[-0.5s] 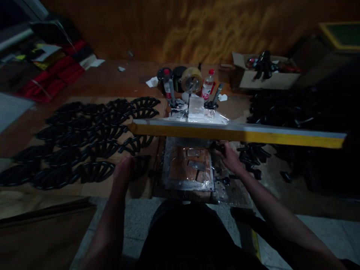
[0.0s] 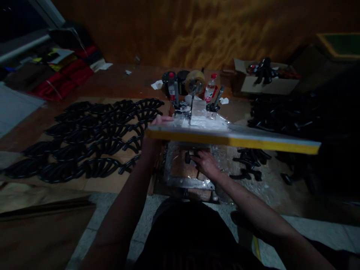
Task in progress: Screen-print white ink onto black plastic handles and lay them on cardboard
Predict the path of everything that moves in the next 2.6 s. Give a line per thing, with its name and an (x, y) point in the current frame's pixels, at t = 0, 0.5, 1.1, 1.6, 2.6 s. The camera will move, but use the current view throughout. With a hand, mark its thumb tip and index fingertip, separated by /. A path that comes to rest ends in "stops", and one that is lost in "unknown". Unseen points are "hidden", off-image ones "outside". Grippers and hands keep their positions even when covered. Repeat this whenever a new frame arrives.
aluminium screen-printing frame: (217, 135) (198, 159) (198, 159) (203, 157) (215, 117)
small ink squeegee: (199, 111) (194, 135) (190, 159) (197, 126) (197, 126)
black plastic handle: (126, 167) (126, 167) (126, 167) (126, 167) (120, 171)
black plastic handle: (192, 156) hidden hidden hidden (117, 177)
left hand: (159, 116)/(170, 123) (174, 161)/(171, 153) (174, 161)/(173, 155) (165, 148)/(171, 148) (128, 176)/(134, 177)
right hand: (199, 160)/(194, 156) (199, 140)/(200, 131) (198, 165)/(193, 163) (213, 121)/(213, 114) (143, 173)/(144, 169)

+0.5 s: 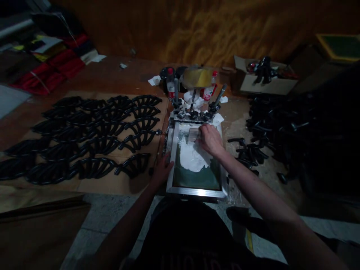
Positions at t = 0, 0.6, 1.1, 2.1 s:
aluminium screen-printing frame: (197, 159) (198, 158) (203, 157) (216, 117)
small ink squeegee: (195, 135) (190, 159) (198, 125) (198, 125)
black plastic handle: (124, 169) (124, 169) (124, 169) (117, 173)
left hand: (173, 161)/(170, 152) (173, 162)/(172, 154) (165, 149)/(171, 149) (125, 176)/(132, 177)
right hand: (200, 140)/(200, 130) (198, 165)/(192, 163) (215, 121)/(214, 114) (141, 173)/(142, 169)

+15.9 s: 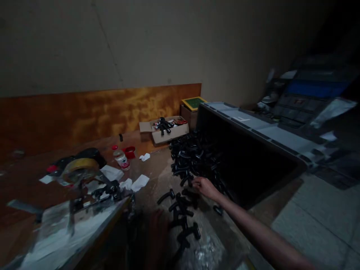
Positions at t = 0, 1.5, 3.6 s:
bunch of loose black handles: (191, 157) (184, 156) (187, 156)
left hand: (164, 219)/(163, 212) (178, 144)/(179, 147) (180, 150)/(180, 149)
right hand: (195, 186)/(190, 185) (179, 147)/(181, 147) unknown

